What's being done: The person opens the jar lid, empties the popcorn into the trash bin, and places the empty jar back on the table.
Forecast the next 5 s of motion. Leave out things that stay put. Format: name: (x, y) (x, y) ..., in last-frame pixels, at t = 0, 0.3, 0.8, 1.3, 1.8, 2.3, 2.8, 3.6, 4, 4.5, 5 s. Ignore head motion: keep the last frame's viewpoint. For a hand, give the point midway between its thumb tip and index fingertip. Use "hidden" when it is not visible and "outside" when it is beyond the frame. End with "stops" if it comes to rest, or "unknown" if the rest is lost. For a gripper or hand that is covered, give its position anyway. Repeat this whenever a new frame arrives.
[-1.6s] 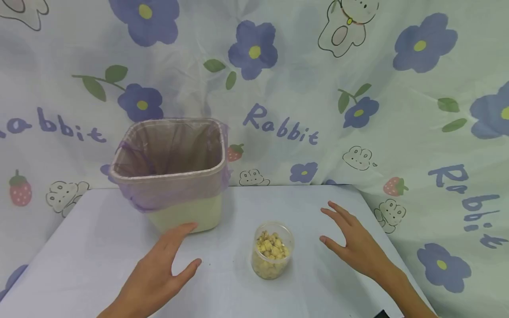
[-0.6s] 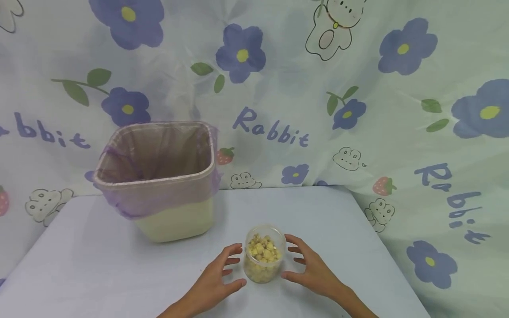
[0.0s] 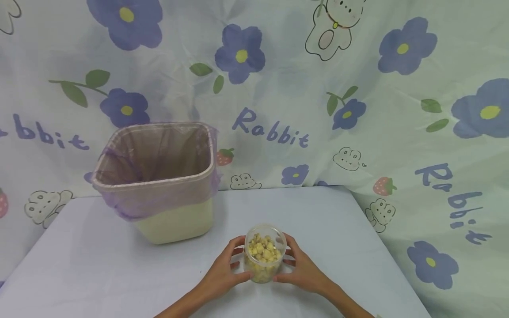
clear plastic jar: (263, 256) (263, 256) (263, 252) (264, 255) (265, 254) (258, 265) (258, 261) (259, 262) (258, 270) (261, 254) (262, 246)
clear round jar lid: (265, 245) (264, 244) (265, 239) (266, 239) (268, 239) (259, 250) (260, 246) (262, 247) (260, 255) (262, 242) (265, 234)
yellow popcorn: (262, 254) (263, 254) (262, 250) (263, 252) (263, 251) (257, 261) (258, 256) (259, 258) (257, 266) (260, 251) (261, 241)
left hand: (243, 255) (243, 254) (243, 248) (242, 247) (239, 242) (249, 245) (254, 245) (246, 237) (249, 250) (252, 241) (252, 234)
right hand: (266, 256) (264, 254) (265, 248) (261, 245) (258, 247) (252, 258) (250, 254) (250, 255) (249, 261) (252, 251) (253, 243)

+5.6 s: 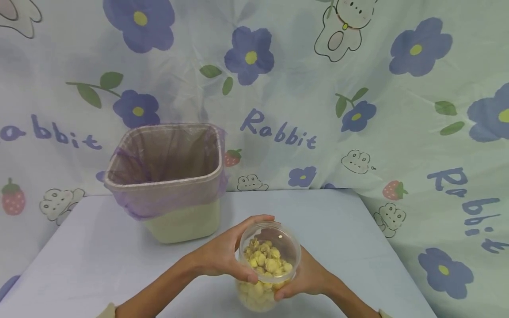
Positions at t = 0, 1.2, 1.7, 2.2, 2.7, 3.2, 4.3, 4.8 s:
clear plastic jar: (266, 269) (270, 259) (269, 259) (272, 249) (271, 260) (274, 250) (276, 247) (274, 256)
clear round jar lid: (270, 252) (273, 245) (272, 245) (274, 236) (275, 247) (278, 236) (278, 233) (277, 242)
yellow popcorn: (266, 264) (269, 254) (269, 255) (271, 244) (271, 255) (274, 245) (274, 243) (273, 252)
left hand: (260, 246) (255, 233) (260, 241) (262, 235) (262, 238) (267, 233) (263, 231) (262, 238)
right hand: (261, 262) (261, 252) (260, 255) (264, 246) (262, 256) (266, 245) (267, 243) (266, 252)

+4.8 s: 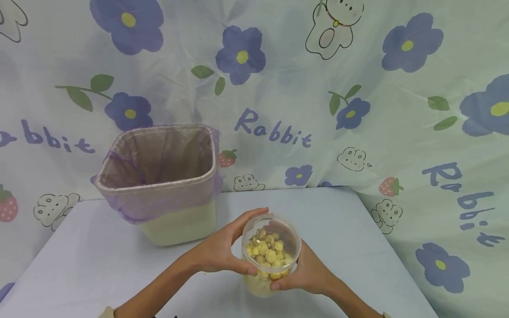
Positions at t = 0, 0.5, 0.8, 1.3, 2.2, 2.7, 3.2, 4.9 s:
clear plastic jar: (269, 256) (270, 249) (269, 255) (269, 252) (270, 253) (268, 260) (269, 250) (277, 250)
clear round jar lid: (271, 242) (272, 235) (272, 241) (272, 238) (273, 239) (271, 246) (271, 237) (134, 281)
yellow popcorn: (268, 253) (269, 244) (268, 251) (268, 248) (270, 248) (268, 255) (268, 245) (276, 247)
left hand: (256, 238) (257, 233) (254, 234) (257, 233) (259, 235) (258, 238) (259, 233) (117, 272)
right hand: (260, 252) (261, 244) (260, 250) (260, 247) (262, 249) (260, 254) (262, 247) (269, 246)

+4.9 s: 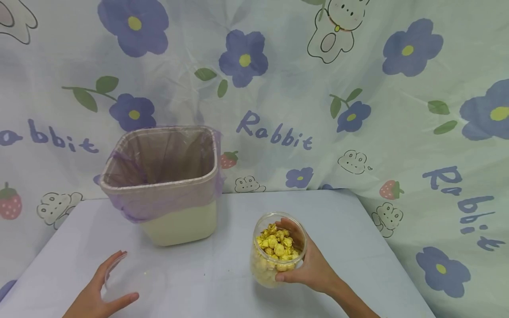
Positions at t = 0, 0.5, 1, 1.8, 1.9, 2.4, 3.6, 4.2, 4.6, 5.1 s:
clear plastic jar: (278, 251) (282, 250) (286, 247) (291, 231) (291, 228) (288, 217) (286, 166) (257, 131) (242, 124) (219, 126)
clear round jar lid: (135, 279) (116, 295) stops
yellow popcorn: (277, 247) (281, 247) (285, 243) (290, 227) (290, 223) (287, 214) (284, 164) (258, 135) (246, 130) (223, 132)
left hand: (118, 271) (100, 296) (103, 287) (69, 188) (72, 178) (97, 156) (122, 149) stops
right hand: (269, 246) (273, 246) (277, 243) (284, 227) (284, 224) (280, 213) (278, 164) (250, 130) (236, 127) (212, 126)

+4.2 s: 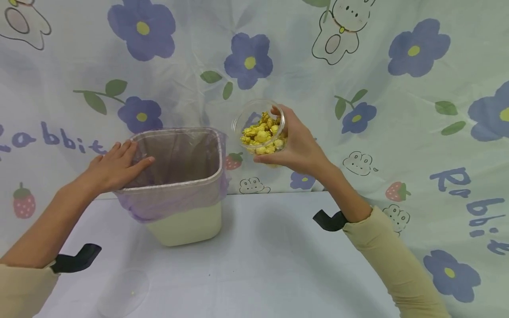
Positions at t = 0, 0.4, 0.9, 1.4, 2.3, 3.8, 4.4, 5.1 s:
clear plastic jar: (262, 133) (247, 126) (224, 128) (221, 128) (220, 127) (217, 126) (215, 127) (213, 129)
yellow popcorn: (262, 136) (251, 131) (228, 134) (217, 138) (211, 140) (206, 149) (212, 141) (213, 133)
right hand: (255, 132) (241, 128) (217, 128) (206, 127) (203, 125) (201, 123) (200, 127) (197, 137)

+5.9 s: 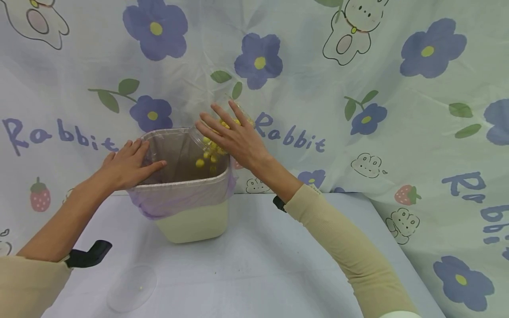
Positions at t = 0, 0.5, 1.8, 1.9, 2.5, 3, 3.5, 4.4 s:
clear plastic jar: (222, 128) (221, 128) (240, 126) (253, 132) (315, 163) (350, 210) (373, 240) hidden
right hand: (207, 135) (207, 131) (236, 128) (245, 129) (308, 157) (347, 206) (372, 236) unknown

